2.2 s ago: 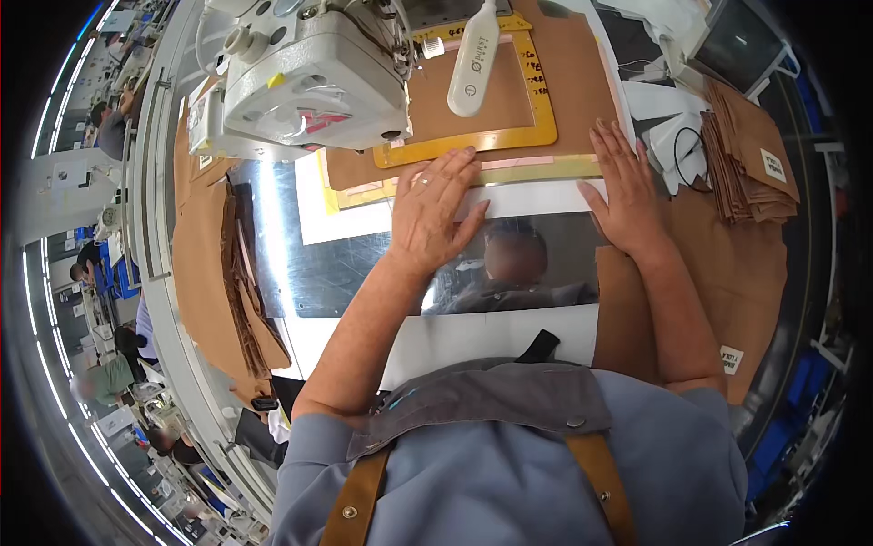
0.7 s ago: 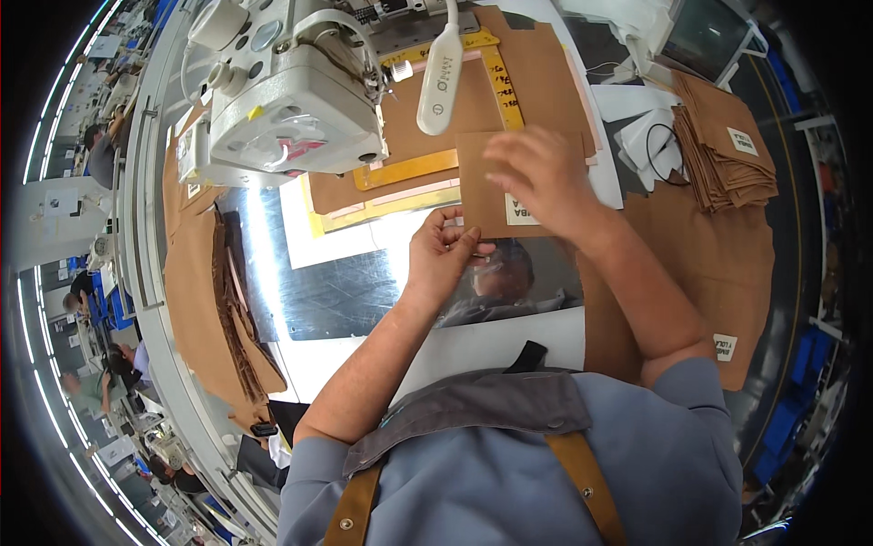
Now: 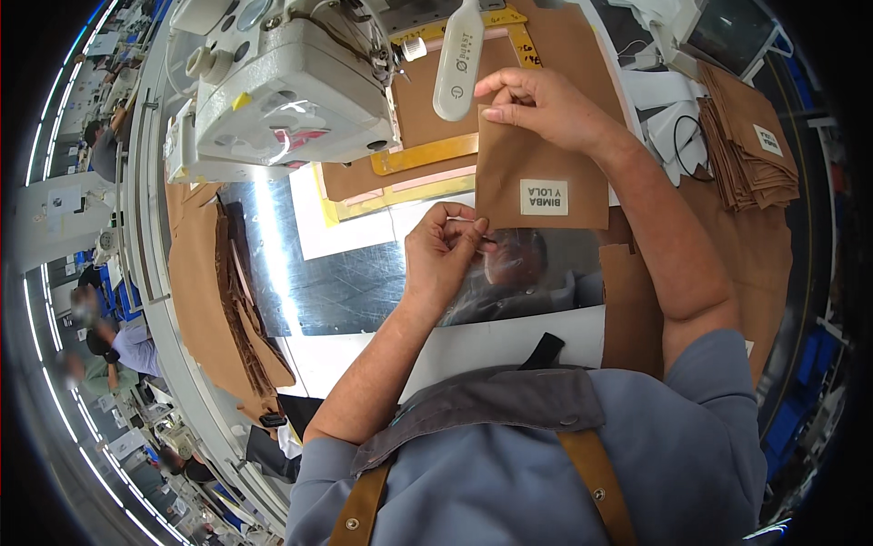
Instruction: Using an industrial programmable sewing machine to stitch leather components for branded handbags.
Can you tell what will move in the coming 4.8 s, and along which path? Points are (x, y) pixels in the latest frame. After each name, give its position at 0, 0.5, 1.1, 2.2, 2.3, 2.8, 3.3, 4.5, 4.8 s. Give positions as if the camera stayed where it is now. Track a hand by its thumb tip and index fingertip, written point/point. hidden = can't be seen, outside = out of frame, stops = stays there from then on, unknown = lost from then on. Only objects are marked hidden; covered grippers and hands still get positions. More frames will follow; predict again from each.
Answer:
brown pocket piece with white label: (543, 171) (467, 102) (444, 103) (459, 104) (459, 104) (463, 105) (450, 114) (474, 96) (474, 98)
left hand: (483, 224)/(475, 217) (424, 162)/(416, 158) (412, 178)/(404, 146) (412, 180)/(403, 151) (410, 180)/(402, 151) (409, 181)/(401, 152) (416, 182)/(407, 151) (456, 172)/(424, 138) (457, 176)/(421, 137)
right hand: (486, 110)/(485, 112) (408, 41)/(409, 52) (399, 51)/(399, 59) (383, 60)/(382, 53) (400, 61)/(386, 55) (410, 87)/(400, 72) (402, 111)/(403, 83) (411, 88)/(423, 78) (414, 90)/(424, 80)

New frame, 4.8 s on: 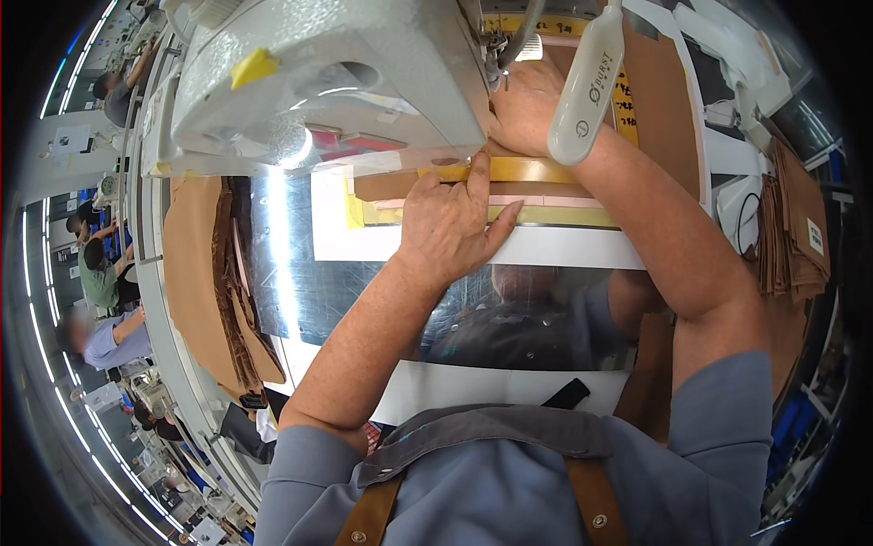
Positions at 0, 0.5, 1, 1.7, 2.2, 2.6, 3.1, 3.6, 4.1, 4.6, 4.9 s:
brown pocket piece with white label: (548, 116) (535, 137) (532, 159) (531, 203) (537, 215) stops
left hand: (509, 201)/(477, 147) (506, 222)/(484, 168) (504, 270)/(481, 209) (492, 317)/(480, 261) (488, 259)/(476, 206) (478, 228)/(464, 172) (474, 225)/(465, 172) (473, 227)/(463, 172) (473, 225)/(461, 171) (477, 225)/(464, 170) (476, 223)/(468, 170)
right hand: (478, 89)/(491, 79) (474, 115)/(468, 72) (484, 131)/(472, 103) (491, 190)/(476, 156) (493, 207)/(479, 169) (590, 162)/(600, 140) (604, 157)/(615, 155) (603, 155)/(616, 156) (610, 156)/(614, 158) (548, 205)/(554, 158) (524, 213)/(533, 159)

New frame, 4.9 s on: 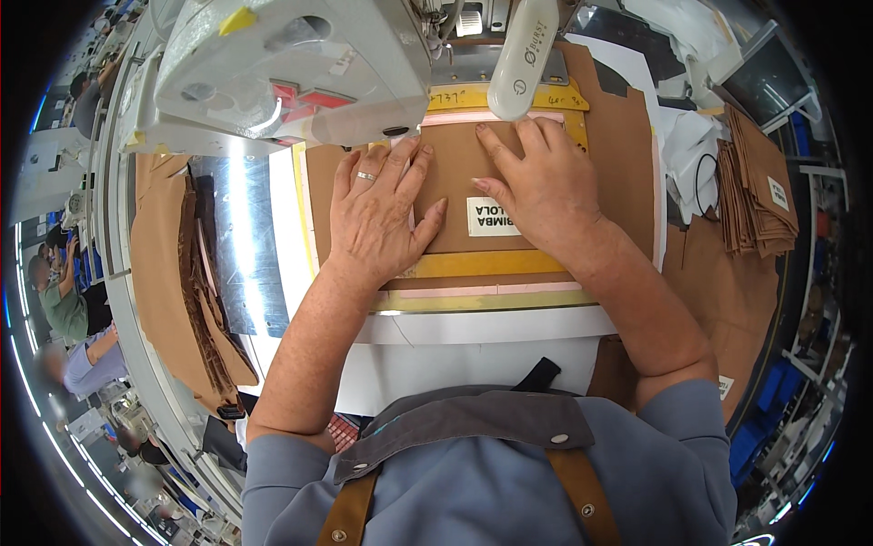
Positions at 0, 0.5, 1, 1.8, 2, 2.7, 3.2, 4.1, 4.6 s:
brown pocket piece with white label: (488, 187) (481, 187) (453, 186) (401, 191) (385, 194) (357, 201) stops
left hand: (435, 202)/(424, 150) (425, 203)/(414, 152) (399, 203)/(387, 150) (381, 203)/(355, 144) (374, 200)/(344, 145) (393, 195)/(404, 152) (410, 189)/(416, 140) (399, 177)/(419, 139) (399, 173)/(419, 139)
right hand: (481, 188)/(487, 136) (470, 189)/(479, 134) (464, 191)/(473, 132) (453, 193)/(464, 142) (440, 197)/(449, 144) (423, 203)/(424, 159) (441, 257)/(438, 248) (438, 227)/(427, 220) (440, 252)/(430, 246)

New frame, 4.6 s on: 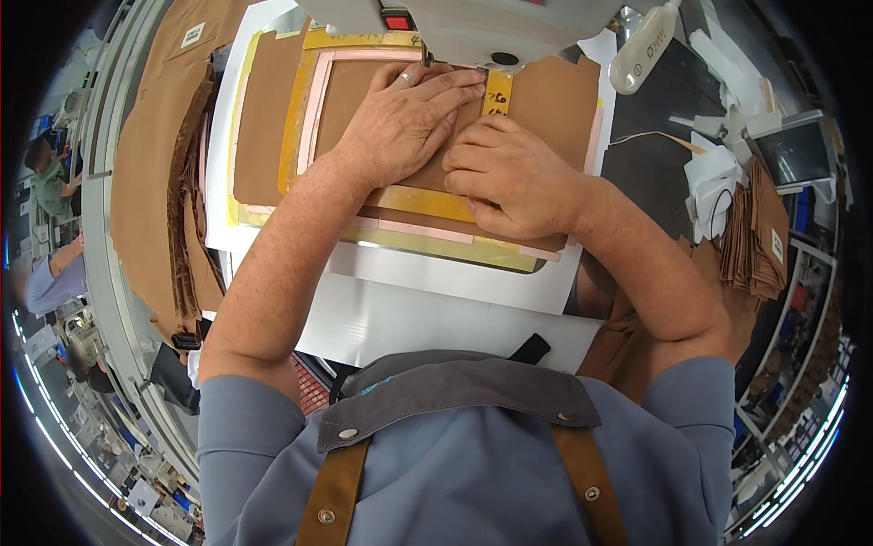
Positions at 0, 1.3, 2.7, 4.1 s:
brown pocket piece with white label: (393, 126) (396, 125) (402, 109) (423, 71)
left hand: (449, 112)/(477, 86) (447, 113)/(471, 88) (450, 102)/(466, 77) (385, 65)/(385, 46)
right hand: (473, 201)/(466, 192) (465, 208)/(464, 189) (467, 204)/(471, 186) (512, 117)/(506, 100)

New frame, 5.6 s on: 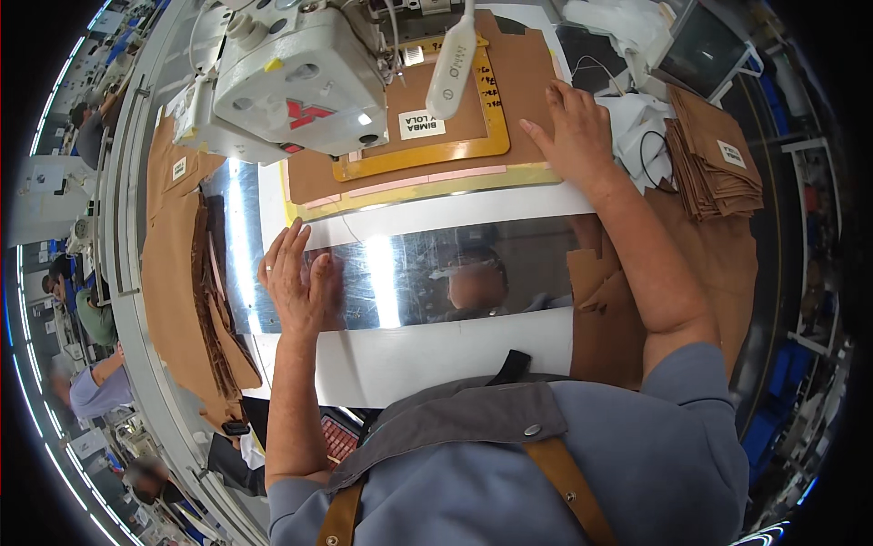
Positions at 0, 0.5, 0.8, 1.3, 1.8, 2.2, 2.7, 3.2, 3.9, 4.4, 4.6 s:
brown pocket piece with white label: (426, 105) (433, 97) (430, 93) (446, 127) (468, 252) (483, 252) (680, 288) (643, 243) (633, 216) (642, 258) (641, 267)
large brown bag panel: (430, 112) (442, 103) (442, 99) (447, 137) (460, 239) (478, 246) (674, 282) (636, 240) (632, 225) (643, 254) (642, 262)
stack of brown bag panels: (696, 280) (696, 280) (696, 280) (696, 280) (696, 280) (696, 280) (696, 280) (696, 280) (650, 281) stops
left hand: (325, 255)/(307, 228) (345, 197)/(327, 168) (346, 192)/(333, 172) (341, 218)/(337, 220) (397, 360)/(395, 356) (413, 367)/(407, 363) (556, 385)/(574, 377) (421, 313)/(420, 305) (589, 275)/(559, 245) (635, 297)/(605, 256) (644, 311)/(624, 256)
right hand: (528, 121)/(550, 90) (535, 125)/(546, 100) (530, 114)/(539, 98) (554, 144)/(561, 126) (585, 234)/(603, 228) (619, 240)/(627, 231) (769, 325)/(772, 320) (632, 356)/(623, 355) (726, 356)/(706, 317) (744, 337)/(724, 313) (740, 330)/(723, 304)

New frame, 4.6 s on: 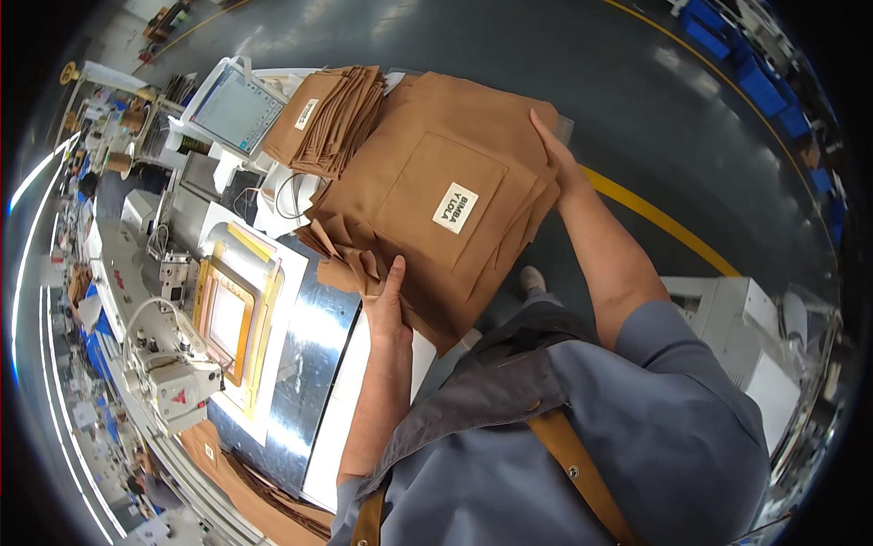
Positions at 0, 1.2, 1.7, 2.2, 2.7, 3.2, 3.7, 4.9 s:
brown pocket piece with white label: (445, 199) (650, 171) (572, 221) (535, 228) (521, 222) (516, 220) (499, 213) (496, 205)
large brown bag panel: (439, 198) (647, 145) (575, 201) (529, 197) (514, 193) (509, 192) (496, 187) (496, 182)
stack of brown bag panels: (447, 212) (634, 127) (579, 179) (534, 183) (518, 179) (514, 178) (504, 175) (506, 176)
left hand: (401, 261)/(367, 249) (631, 160)/(617, 148) (560, 222)/(533, 219) (517, 240)/(496, 259) (503, 243)/(485, 249) (489, 244)/(466, 249) (465, 247)/(446, 250) (503, 245)/(460, 209)
right hand: (535, 114)/(512, 122) (639, 117)/(622, 120) (616, 139)/(605, 142) (584, 143)/(579, 155) (561, 158)/(568, 154) (556, 153)/(563, 154) (550, 135)/(555, 140) (570, 179)/(548, 182)

